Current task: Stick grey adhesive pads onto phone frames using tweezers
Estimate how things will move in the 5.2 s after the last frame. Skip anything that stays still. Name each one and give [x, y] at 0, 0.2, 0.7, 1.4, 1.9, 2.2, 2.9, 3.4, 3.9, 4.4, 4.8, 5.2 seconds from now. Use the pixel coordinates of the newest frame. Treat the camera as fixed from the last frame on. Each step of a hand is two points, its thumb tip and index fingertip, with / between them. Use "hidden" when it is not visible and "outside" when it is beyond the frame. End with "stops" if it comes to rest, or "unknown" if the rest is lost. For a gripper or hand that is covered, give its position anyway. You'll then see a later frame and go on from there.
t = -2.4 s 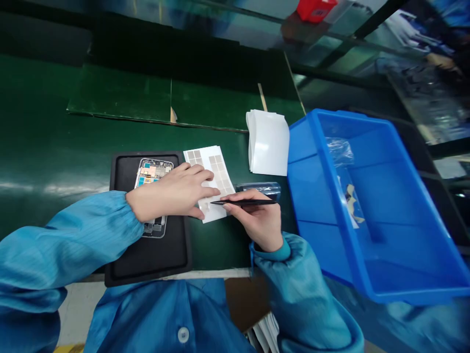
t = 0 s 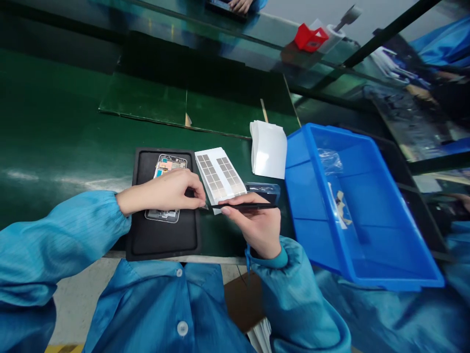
black tweezers: [245, 206] [245, 201] [211, 182] [190, 178] [185, 184] stops
small grey adhesive pad: [206, 207] [205, 202] [173, 190] [156, 184] [151, 188] stops
left hand: [202, 200]/[203, 203] [179, 166]/[180, 166] [168, 159]/[166, 157] [142, 160]/[149, 158] [144, 180]/[148, 180] [144, 180]/[148, 179] [145, 179]/[148, 180] [145, 180]/[148, 180] [145, 180]/[148, 180] [145, 180]/[148, 180] [144, 184]/[148, 184] [145, 197]/[151, 194]
right hand: [221, 207]/[229, 203] [222, 201]/[229, 198] [187, 183]/[197, 182] [168, 180]/[177, 181] [165, 186]/[170, 185] stops

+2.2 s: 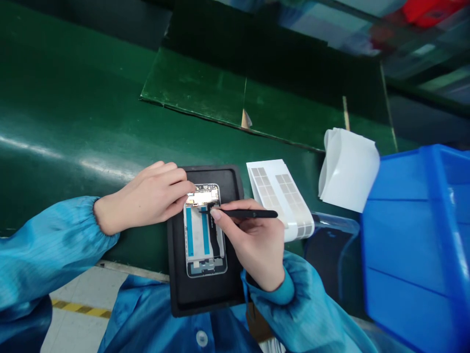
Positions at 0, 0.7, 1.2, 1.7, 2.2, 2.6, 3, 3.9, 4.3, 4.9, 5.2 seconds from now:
black tweezers: [243, 214] [243, 213] [243, 213] [243, 213] [243, 213] [242, 214] [242, 214] [247, 212] [244, 212] [246, 208] [284, 231]
black tray with phone frame: [206, 238] [206, 238] [207, 238] [207, 238] [206, 237] [206, 237] [206, 237] [207, 238] [208, 241] [207, 245] [159, 228]
left hand: [187, 196]/[189, 193] [188, 196]/[188, 193] [187, 196]/[188, 193] [188, 196]/[188, 193] [187, 196]/[188, 193] [187, 202]/[189, 200] [187, 220]/[192, 213] [187, 225]/[198, 212] [184, 226]/[194, 215] [166, 209]/[152, 218] [113, 183]/[101, 192]
right hand: [214, 209]/[220, 208] [214, 210]/[219, 208] [213, 211]/[220, 208] [214, 210]/[219, 208] [214, 211]/[220, 208] [214, 211]/[220, 209] [214, 211]/[220, 209] [218, 208]/[224, 206] [218, 208]/[224, 205] [223, 205]/[227, 200] [258, 233]/[257, 215]

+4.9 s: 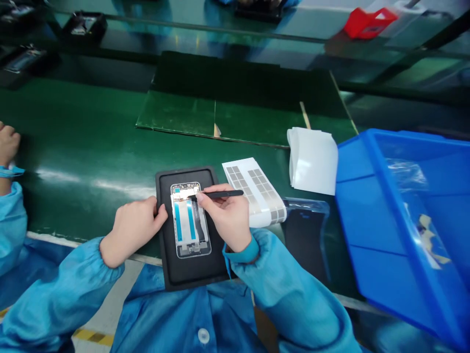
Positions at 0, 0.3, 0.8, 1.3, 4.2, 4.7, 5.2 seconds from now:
black tweezers: [217, 194] [238, 204] [254, 252] [253, 241] [278, 286] [311, 283] [351, 279]
black tray with phone frame: [191, 227] [153, 216] [93, 202] hidden hidden hidden hidden
black tray with yellow-tabbed phone frame: hidden hidden hidden hidden [206, 189] [180, 226] [181, 230]
left hand: [161, 206]/[151, 215] [120, 188]/[111, 197] [212, 170]/[206, 167] [229, 166]/[229, 161] [176, 135]/[178, 137] [208, 177]/[204, 179] [230, 148]/[235, 146]
right hand: [198, 194]/[204, 191] [216, 205]/[220, 196] [237, 251]/[234, 245] [241, 239]/[235, 234] [258, 290]/[252, 280] unknown

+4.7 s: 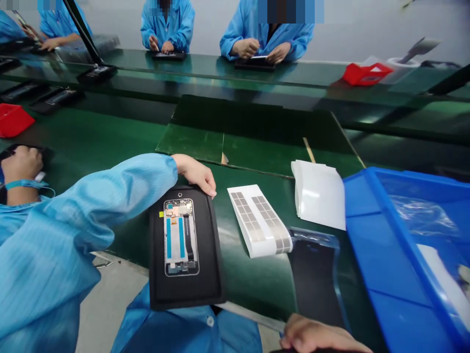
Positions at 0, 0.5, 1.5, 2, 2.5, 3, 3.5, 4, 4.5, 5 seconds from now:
black tweezers: [315, 321] [357, 321] [284, 240] [283, 240] [301, 244] [292, 262] [279, 258] [229, 231] [207, 224] [207, 226]
small grey adhesive pad: hidden hidden [250, 236] [249, 235] [255, 240] [240, 251] [229, 248] [196, 235] [180, 228] [181, 227]
left hand: [213, 200]/[210, 201] [234, 176]/[239, 174] [248, 243]/[257, 229] [249, 242]/[257, 229] [249, 250]/[262, 226] [238, 250]/[236, 252] [217, 231]/[220, 226] [186, 205]/[185, 202] [180, 207]/[181, 205] [170, 222]/[174, 220]

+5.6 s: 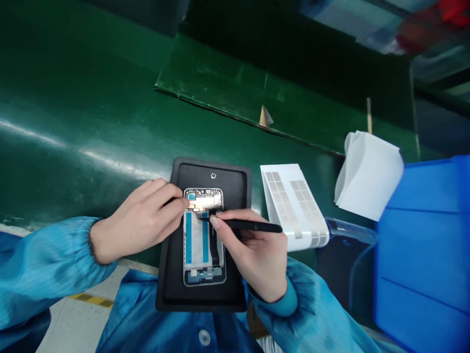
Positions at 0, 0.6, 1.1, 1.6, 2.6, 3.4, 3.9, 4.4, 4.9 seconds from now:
black tweezers: [242, 225] [244, 223] [329, 271] outside [453, 308] [454, 308] outside [261, 215] [243, 212]
black tray with yellow-tabbed phone frame: [205, 235] [205, 236] [204, 238] [220, 256] [220, 256] [220, 256] [220, 256] [210, 242] [205, 237]
left hand: [179, 211]/[186, 206] [185, 232]/[196, 219] [181, 235]/[192, 222] unknown
right hand: [214, 219]/[215, 217] [218, 217]/[219, 216] [282, 255]/[290, 252] [410, 327]/[412, 324] [422, 287]/[439, 289] [423, 285]/[436, 287] [445, 285]/[438, 280] [233, 212]/[234, 212] [215, 208]/[218, 207]

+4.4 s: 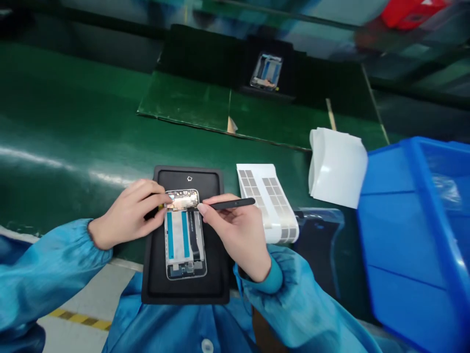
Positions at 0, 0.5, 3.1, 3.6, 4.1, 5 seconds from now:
black tweezers: [223, 205] [210, 204] hidden [324, 335] [340, 239] [301, 224]
black tray with yellow-tabbed phone frame: [186, 234] [182, 230] [77, 166] hidden hidden hidden
black tray with yellow-tabbed phone frame: [267, 71] [267, 71] hidden [204, 107] [182, 232] [181, 235]
right hand: [200, 205]/[203, 206] [188, 204]/[191, 203] unknown

